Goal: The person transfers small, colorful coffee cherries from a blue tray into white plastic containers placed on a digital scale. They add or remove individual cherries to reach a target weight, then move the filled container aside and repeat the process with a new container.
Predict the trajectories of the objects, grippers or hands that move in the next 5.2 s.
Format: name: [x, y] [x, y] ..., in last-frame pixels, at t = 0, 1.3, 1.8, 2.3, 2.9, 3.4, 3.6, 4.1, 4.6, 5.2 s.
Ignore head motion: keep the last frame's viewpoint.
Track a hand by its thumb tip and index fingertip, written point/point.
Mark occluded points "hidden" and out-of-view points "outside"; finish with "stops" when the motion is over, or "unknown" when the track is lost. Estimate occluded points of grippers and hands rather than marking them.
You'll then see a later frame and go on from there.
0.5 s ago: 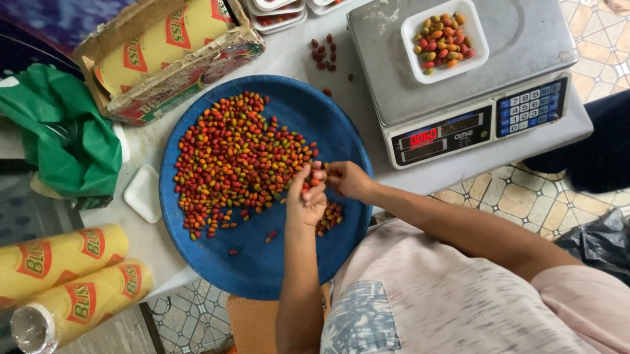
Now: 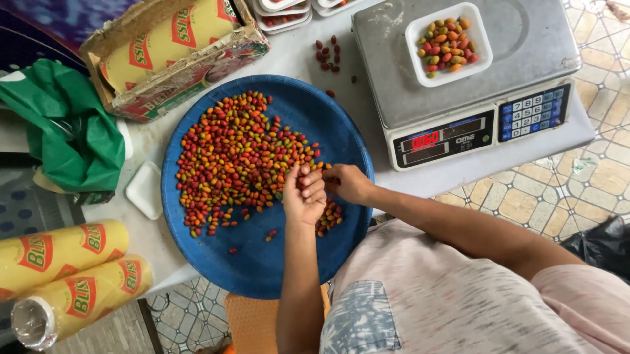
handful of coffee cherries: [332, 181] [392, 125] [401, 117] [452, 55] hidden hidden hidden hidden hidden hidden
handful of coffee cherries: [303, 183] [326, 161] [331, 160] stops
left hand: [297, 165]/[305, 172] [322, 144]/[330, 142] [328, 144]/[335, 142] stops
right hand: [322, 185]/[320, 183] [381, 106]/[376, 120] [390, 101]/[385, 111] [435, 43]/[438, 55] [451, 41]/[443, 44] [461, 31]/[445, 34] [465, 26]/[446, 33] [448, 37]/[439, 42] [437, 33]/[432, 42] [457, 1]/[455, 1]

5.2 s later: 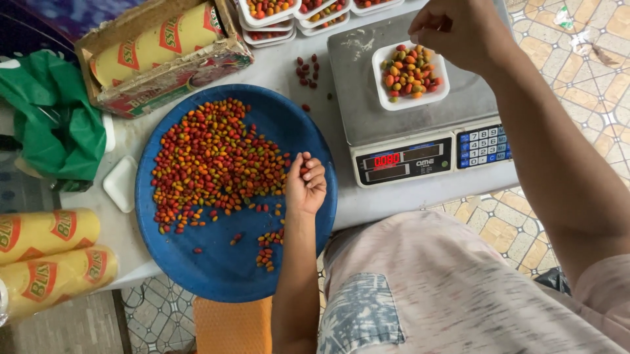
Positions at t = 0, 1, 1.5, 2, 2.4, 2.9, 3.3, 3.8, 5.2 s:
handful of coffee cherries: [305, 170] [327, 172] [356, 161] [410, 65] [407, 64] [419, 65] hidden hidden hidden
left hand: [301, 155]/[306, 157] [323, 160]/[332, 154] [367, 153]/[358, 160] [338, 135]/[346, 127] [343, 116]/[356, 124] [347, 117]/[356, 116] [310, 141]/[312, 140] [302, 173]/[300, 163] [311, 170]/[303, 160]
right hand: [417, 34]/[415, 34] [379, 104]/[376, 111] [357, 147]/[350, 158] [417, 68]/[407, 77] [413, 70]/[398, 70] [420, 69]/[413, 74] [433, 70]/[428, 69] [442, 82]/[438, 80] [431, 80]/[428, 78]

